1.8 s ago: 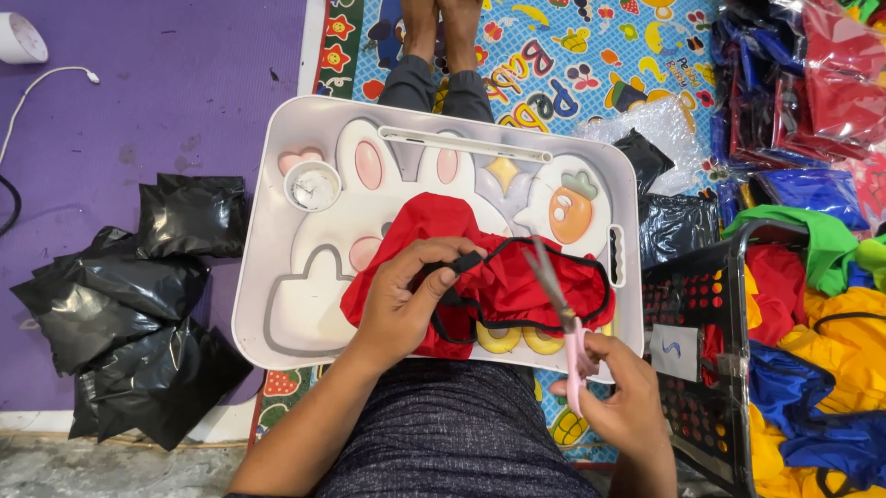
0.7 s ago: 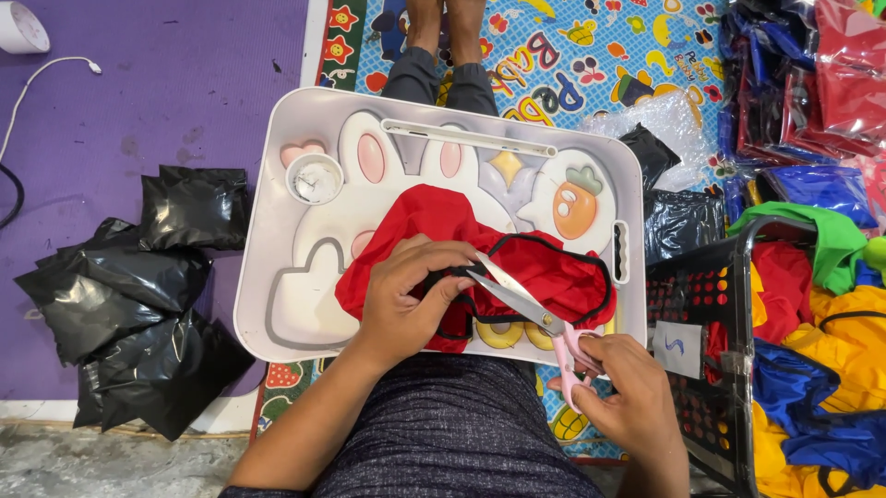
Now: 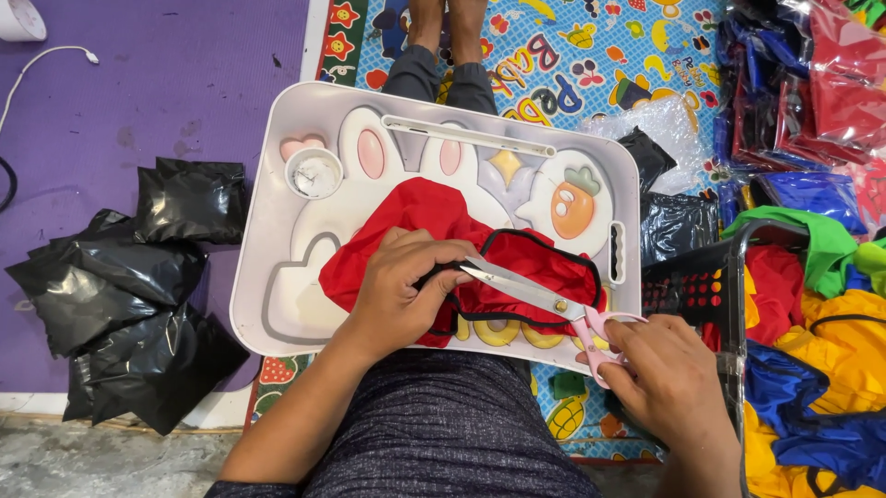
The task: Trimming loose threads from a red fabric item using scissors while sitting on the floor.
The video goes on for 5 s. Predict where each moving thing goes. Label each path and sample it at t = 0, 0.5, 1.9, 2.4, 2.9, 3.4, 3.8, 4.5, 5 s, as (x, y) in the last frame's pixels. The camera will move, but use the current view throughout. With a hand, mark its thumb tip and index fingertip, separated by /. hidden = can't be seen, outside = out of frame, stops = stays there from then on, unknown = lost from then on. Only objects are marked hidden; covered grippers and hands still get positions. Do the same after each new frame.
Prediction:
pink-handled scissors: (562, 306) (580, 307) (551, 317) (535, 307) (535, 303) (546, 306) (562, 278) (572, 220) (570, 204)
left hand: (464, 281)/(475, 261) (463, 275)/(473, 261) (448, 262)/(456, 251) (456, 258)/(449, 246) (445, 259)/(462, 229) (457, 259)/(450, 252) (436, 242)/(454, 252) (467, 259)/(453, 227) (483, 267)/(492, 257)
right hand: (598, 362)/(607, 330) (600, 369)/(610, 329) (550, 389)/(572, 352) (552, 372)/(556, 342) (549, 370)/(556, 338) (560, 371)/(573, 336) (541, 348)/(562, 313) (496, 273)/(530, 254) (497, 258)/(533, 237)

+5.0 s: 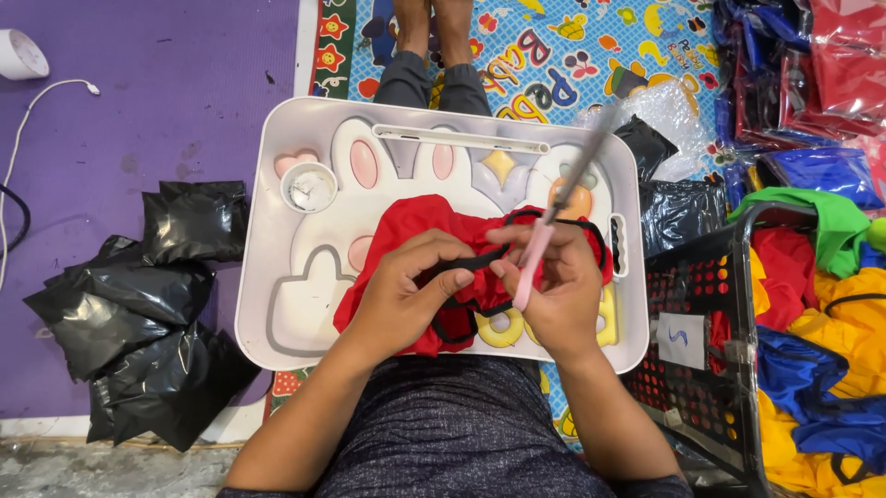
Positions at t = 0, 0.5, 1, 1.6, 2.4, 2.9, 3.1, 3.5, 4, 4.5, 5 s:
pink-handled scissors: (556, 205) (547, 193) (527, 295) (497, 301) (493, 298) (517, 298) (507, 299) (501, 293) (503, 290) (505, 294) (525, 297)
red fabric item with black trim: (468, 266) (475, 269) (451, 249) (434, 239) (436, 240) (452, 242) (448, 242) (447, 236) (449, 236) (452, 235) (461, 245)
left hand: (472, 273)/(481, 262) (495, 276)/(486, 274) (461, 239)/(438, 242) (432, 245)/(423, 237) (439, 230)/(421, 237) (448, 240)/(439, 208) (448, 241)/(440, 213) (446, 244)/(439, 218) (453, 246)/(441, 226) (454, 257)/(450, 230) (452, 253)/(449, 221)
right hand: (488, 263)/(522, 240) (490, 265)/(516, 242) (518, 360)/(545, 323) (505, 364)/(521, 338) (508, 357)/(519, 335) (512, 360)/(534, 332) (511, 358)/(529, 332) (507, 351)/(524, 328) (518, 357)/(526, 326) (510, 353)/(525, 327) (523, 360)/(548, 328)

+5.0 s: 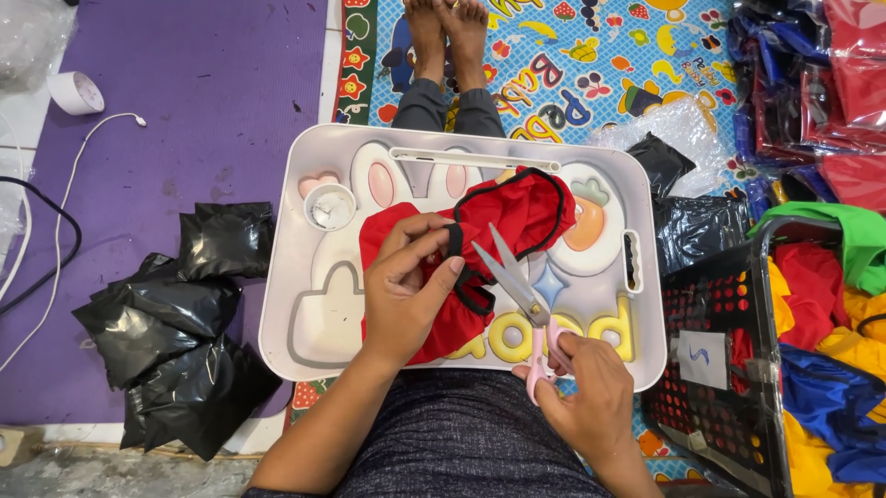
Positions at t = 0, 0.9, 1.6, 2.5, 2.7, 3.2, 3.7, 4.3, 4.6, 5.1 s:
pink-handled scissors: (536, 310) (532, 306) (528, 307) (537, 306) (527, 308) (611, 298) (582, 310) (577, 308) stops
red fabric item with black trim: (468, 257) (455, 249) (455, 248) (461, 250) (462, 252) (473, 252) (451, 265) (443, 269) (437, 272) (435, 271)
left hand: (459, 266)/(456, 234) (458, 261)/(450, 243) (458, 267)/(457, 245) (468, 268)/(458, 250) (468, 272)/(463, 252) (468, 264)/(476, 245) (464, 279)/(474, 265) (453, 287)/(465, 281) (450, 289)/(457, 286) (448, 290)/(459, 287)
right hand: (535, 372)/(559, 340) (553, 358)/(560, 340) (533, 358)/(553, 340) (535, 366)/(559, 339) (529, 359)/(549, 340) (581, 355)/(607, 333) (615, 377)/(622, 336) (624, 372)/(625, 332) (629, 368)/(628, 326) (624, 362)/(623, 329)

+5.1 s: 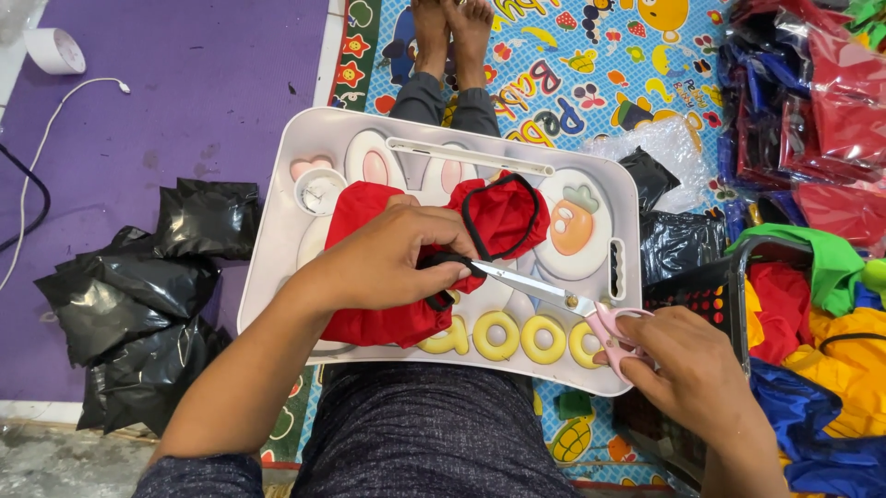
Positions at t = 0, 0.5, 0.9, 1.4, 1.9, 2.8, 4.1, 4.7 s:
pink-handled scissors: (572, 302) (574, 308) (630, 277) (599, 294) (619, 232) (588, 181) (567, 313) (552, 329)
red fabric item with black trim: (442, 256) (443, 254) (459, 269) (483, 264) (497, 266) (491, 270) (490, 262) (490, 259)
left hand: (453, 275)/(464, 274) (458, 273)/(471, 266) (471, 251)/(494, 239) (484, 231)/(496, 217) (500, 281)/(525, 269) (491, 275)/(513, 258) (487, 253)/(492, 250) (472, 264)/(493, 259)
right hand: (616, 359)/(617, 327) (618, 369)/(618, 333) (630, 346)/(639, 318) (592, 355)/(599, 343) (544, 307)/(584, 275) (533, 255)/(554, 241) (555, 395)/(576, 361) (572, 405)/(579, 365)

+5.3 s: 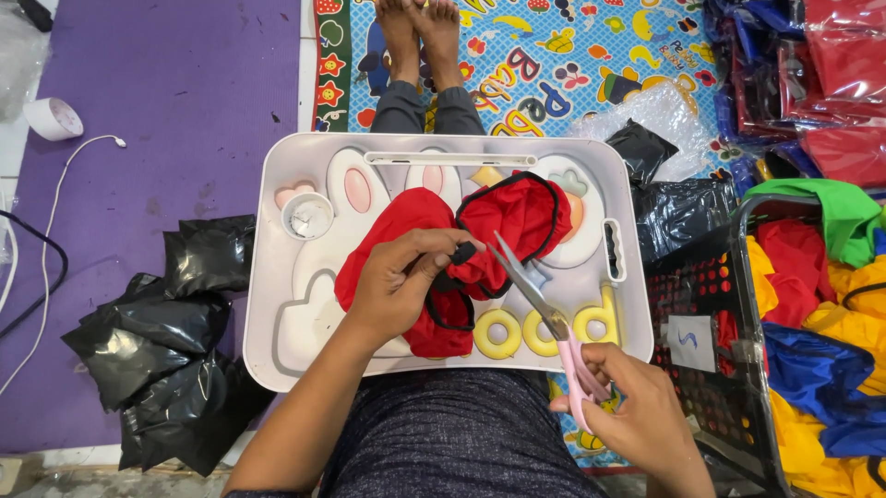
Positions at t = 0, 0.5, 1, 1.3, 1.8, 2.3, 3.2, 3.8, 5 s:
pink-handled scissors: (555, 321) (571, 298) (560, 310) (546, 310) (549, 310) (548, 309) (542, 317) (560, 309) (558, 302)
red fabric item with black trim: (461, 264) (460, 263) (450, 270) (453, 278) (449, 287) (444, 289) (440, 291) stops
left hand: (448, 260)/(456, 255) (427, 250)/(443, 248) (441, 254)/(449, 246) (449, 267)/(456, 257) (447, 276)/(460, 259) (448, 279)/(460, 264) (445, 279)/(460, 267) (443, 281)/(455, 267) (450, 278)/(453, 256)
right hand: (578, 401)/(577, 367) (582, 376)/(582, 352) (572, 387)/(585, 347) (573, 382)/(581, 340) (590, 376)/(584, 338) (579, 376)/(581, 339) (576, 389)/(569, 348) (581, 378)/(580, 343) (571, 371)/(580, 326)

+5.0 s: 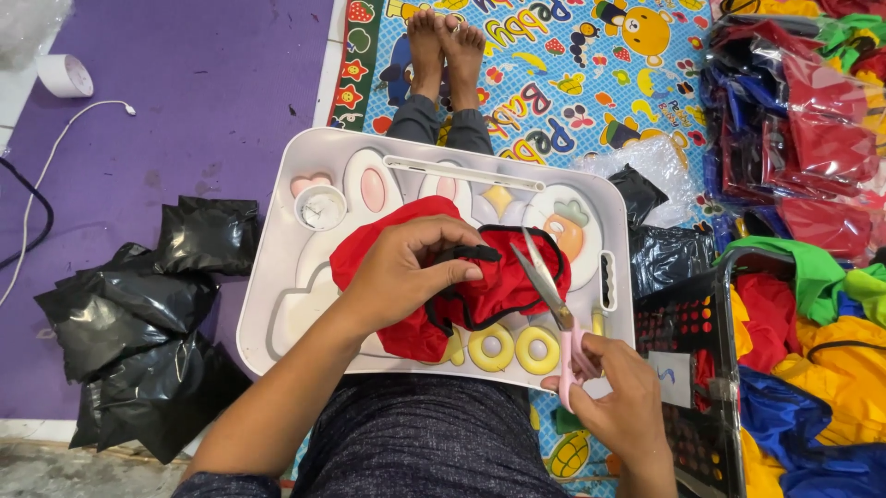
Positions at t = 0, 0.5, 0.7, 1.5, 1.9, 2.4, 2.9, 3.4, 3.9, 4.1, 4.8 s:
pink-handled scissors: (563, 315) (613, 297) (599, 312) (636, 288) (567, 206) (528, 198) (596, 216) (588, 231) (569, 216) (567, 213) (573, 203)
red fabric item with black trim: (457, 288) (469, 247) (465, 241) (474, 266) (469, 275) (479, 286) (482, 283) (489, 285) (488, 289) (489, 289) (477, 311)
left hand: (475, 276)/(480, 256) (457, 271)/(463, 259) (459, 268)/(446, 274) (485, 284)/(483, 279) (497, 290)/(500, 271) (501, 267)/(493, 263) (485, 248)/(483, 241) (479, 261)/(489, 241) (509, 284)/(497, 232) (496, 284)/(497, 240) (485, 291)/(493, 266)
right hand: (569, 383)/(582, 341) (614, 360)/(630, 342) (589, 356)/(614, 360) (579, 342)/(607, 324) (511, 280)/(534, 260) (502, 262)/(512, 252) (527, 276)/(556, 257) (511, 285)/(546, 267) (499, 277)/(529, 261) (509, 290)/(532, 269) (518, 266)/(539, 255)

